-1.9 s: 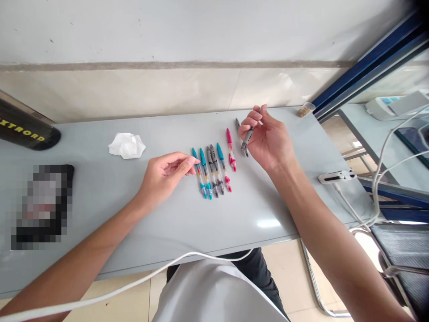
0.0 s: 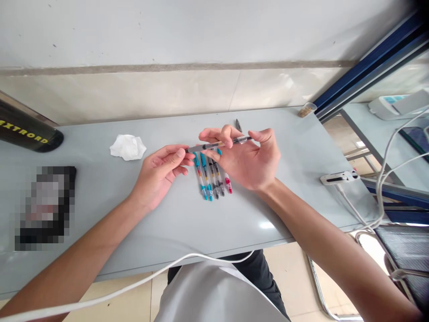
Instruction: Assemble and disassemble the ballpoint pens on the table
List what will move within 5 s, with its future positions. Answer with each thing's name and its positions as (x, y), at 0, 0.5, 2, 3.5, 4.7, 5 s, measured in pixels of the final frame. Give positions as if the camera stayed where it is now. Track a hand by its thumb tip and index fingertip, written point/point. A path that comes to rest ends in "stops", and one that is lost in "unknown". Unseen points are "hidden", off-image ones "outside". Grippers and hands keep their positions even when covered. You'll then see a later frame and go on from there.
gray ballpoint pen: (219, 145) (188, 165) (204, 143) (235, 135) stops
teal pen grip section: (196, 160) (196, 160) (196, 160) (196, 160) (180, 158) (183, 151)
left hand: (188, 149)/(189, 150) (173, 137)/(171, 149) (179, 144)/(185, 141) (180, 149)/(187, 155) (182, 166)/(186, 152) (185, 160)/(185, 145)
right hand: (250, 119)/(234, 150) (208, 147)/(186, 159) (210, 149)/(210, 154) (230, 138)/(236, 127) (215, 183)/(201, 177) unknown

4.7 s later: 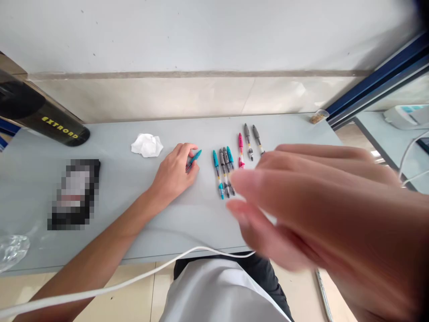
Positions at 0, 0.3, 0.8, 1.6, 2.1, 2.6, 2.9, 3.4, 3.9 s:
teal pen grip section: (195, 157) (199, 151) (179, 139) (191, 149) (197, 157) (200, 154) (198, 156) stops
clear teal pen barrel with red refill: hidden hidden (211, 144) (205, 148) (215, 152) (219, 149) (218, 153) stops
left hand: (196, 166)/(200, 153) (200, 159)/(200, 145) (189, 139)/(181, 140) (194, 141)/(184, 153) (197, 142)/(178, 172) (210, 157)/(207, 150) (206, 152)/(203, 163) (213, 161)/(209, 154) (212, 157)/(206, 164)

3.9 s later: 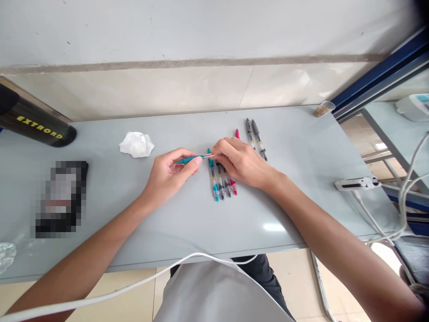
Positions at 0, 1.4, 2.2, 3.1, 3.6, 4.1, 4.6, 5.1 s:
teal pen grip section: (189, 160) (179, 148) (173, 151) (171, 152) (175, 156) (178, 160) (182, 162) (181, 162)
clear teal pen barrel with red refill: (210, 156) (215, 139) (212, 143) (208, 147) (207, 154) (208, 155) (209, 161) (207, 162)
left hand: (204, 157)/(199, 164) (184, 147)/(191, 145) (191, 148)/(190, 148) (194, 151)/(188, 150) (198, 155)/(194, 155) (203, 158)/(197, 156) (206, 162)/(200, 158) (205, 162)/(201, 159)
right hand: (215, 156)/(213, 161) (237, 139)/(218, 139) (232, 143)/(217, 143) (228, 146)/(213, 147) (217, 156)/(208, 151) (215, 158)/(209, 156) (210, 164)/(209, 163) (210, 165)/(205, 166)

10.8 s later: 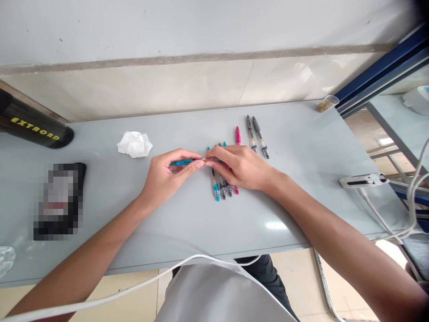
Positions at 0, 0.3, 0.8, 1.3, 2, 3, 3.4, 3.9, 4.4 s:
teal pen grip section: (182, 163) (184, 164) (189, 166) stops

